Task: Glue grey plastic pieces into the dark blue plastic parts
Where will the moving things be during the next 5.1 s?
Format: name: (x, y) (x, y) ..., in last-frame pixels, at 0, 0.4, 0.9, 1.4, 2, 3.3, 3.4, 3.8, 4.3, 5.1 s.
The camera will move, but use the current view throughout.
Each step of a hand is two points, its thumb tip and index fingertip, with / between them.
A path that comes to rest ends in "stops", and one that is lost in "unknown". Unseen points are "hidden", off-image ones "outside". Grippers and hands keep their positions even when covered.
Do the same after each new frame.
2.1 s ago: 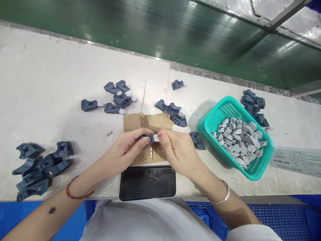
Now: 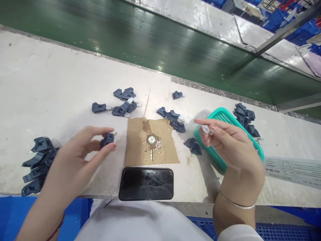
dark blue plastic part: (107, 140) (137, 133) (143, 122) (143, 123) (148, 133) (150, 139) (151, 139) (150, 141) (132, 112) (135, 109)
small grey plastic piece: (206, 129) (178, 135) (163, 140) (152, 141) (166, 133) (158, 137) (160, 137) (159, 140) (144, 117) (143, 118)
dark blue plastic part: (43, 144) (43, 144) (43, 144) (43, 144) (43, 144) (43, 144) (43, 144) (43, 144) (43, 144) (76, 132)
left hand: (117, 143)/(112, 134) (145, 136)/(143, 131) (152, 126)/(151, 123) (151, 129)/(149, 122) (153, 136)/(152, 138) (155, 142)/(152, 147) (156, 141)/(152, 147) (156, 143)/(151, 150) (139, 123)/(144, 115) unknown
right hand: (206, 125)/(196, 123) (178, 134)/(172, 133) (161, 136)/(167, 140) (154, 141)/(158, 148) (169, 128)/(171, 134) (160, 133)/(163, 141) (160, 134)/(164, 144) (158, 138)/(165, 151) (214, 126)/(215, 137) (206, 136)/(204, 137)

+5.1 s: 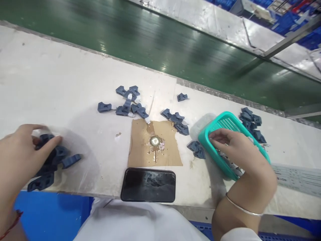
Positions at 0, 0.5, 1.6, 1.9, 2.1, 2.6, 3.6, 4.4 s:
dark blue plastic part: (87, 129) (105, 124) (146, 124) (150, 135) (153, 139) (153, 140) (151, 141) (128, 118)
small grey plastic piece: hidden (224, 129) (157, 142) (168, 137) (166, 138) (162, 139) (159, 140) (137, 118)
right hand: (211, 140)/(209, 141) (227, 125)/(223, 123) (158, 142)/(158, 146) (170, 131)/(170, 136) (168, 131)/(168, 137) (162, 135)/(162, 139) (158, 140)/(163, 150) (224, 141)/(219, 138)

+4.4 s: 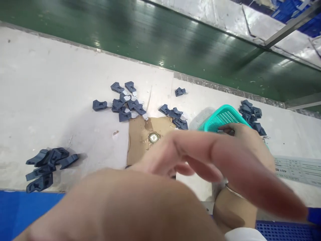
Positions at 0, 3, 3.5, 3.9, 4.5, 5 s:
dark blue plastic part: (69, 161) (69, 161) (69, 161) (68, 161) (61, 147) (129, 140)
small grey plastic piece: hidden (229, 116) (193, 125) (179, 129) (161, 135) (157, 138)
right hand: (222, 135)/(218, 132) (229, 115)/(227, 112) (194, 122)/(189, 121) (181, 123)/(175, 125) (160, 135)/(158, 135) (156, 139)/(153, 139)

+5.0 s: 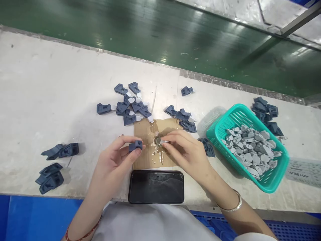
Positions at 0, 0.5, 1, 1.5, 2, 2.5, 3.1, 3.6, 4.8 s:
dark blue plastic part: (135, 146) (149, 148) (151, 152) (151, 153) (151, 156) (149, 155) (97, 121) stops
small grey plastic piece: (164, 142) (169, 140) (166, 147) (160, 150) (162, 154) (160, 152) (107, 116) stops
dark blue plastic part: (53, 151) (53, 151) (53, 151) (53, 151) (53, 151) (53, 151) (53, 151) (54, 152) (115, 153)
left hand: (140, 146)/(140, 143) (150, 149)/(153, 145) (153, 153)/(161, 152) (155, 154)/(161, 154) (155, 156)/(160, 158) (156, 157)/(160, 156) (104, 129)/(96, 110) (83, 168)/(59, 145) (128, 156)/(120, 144)
right hand: (164, 144)/(160, 143) (170, 137)/(168, 137) (167, 143)/(165, 143) (161, 148)/(158, 149) (162, 155)/(159, 154) (159, 156)/(156, 152) (223, 135)/(225, 124) (224, 138)/(221, 138) (179, 135)/(174, 133)

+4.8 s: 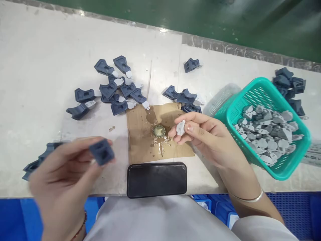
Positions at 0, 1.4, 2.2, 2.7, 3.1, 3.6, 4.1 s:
dark blue plastic part: (102, 152) (138, 143) (141, 150) (137, 149) (148, 151) (147, 151) (150, 152)
small grey plastic piece: (181, 128) (158, 132) (170, 131) (169, 136) (161, 146) (156, 147) (158, 143)
left hand: (118, 154)/(105, 141) (141, 146)/(146, 133) (147, 150)/(145, 144) (144, 150)/(151, 137) (150, 153)/(158, 156) (151, 153)/(158, 157) (157, 151)/(163, 153)
right hand: (181, 125)/(175, 122) (161, 132)/(161, 139) (173, 123)/(172, 128) (173, 131)/(168, 130) (161, 142)/(159, 144) (157, 147)/(155, 150) (152, 168)/(148, 136)

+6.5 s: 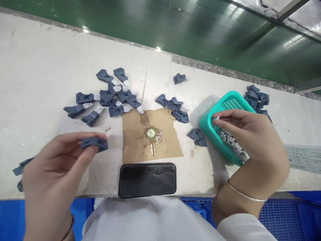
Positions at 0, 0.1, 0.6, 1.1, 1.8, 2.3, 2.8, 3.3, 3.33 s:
dark blue plastic part: hidden (109, 146) (131, 148) (128, 144) (131, 143) (136, 147) (135, 142) (136, 148) (137, 149)
small grey plastic piece: (217, 119) (222, 114) (159, 135) (153, 135) (157, 133) (161, 137) (151, 149) (155, 141) (154, 142)
right hand: (214, 120)/(213, 119) (221, 116)/(220, 113) (157, 139)/(156, 134) (153, 138)/(148, 135) (158, 135)/(155, 131) (162, 139)/(159, 134) (153, 150)/(148, 146) (157, 144)/(152, 139) (156, 145)/(151, 140)

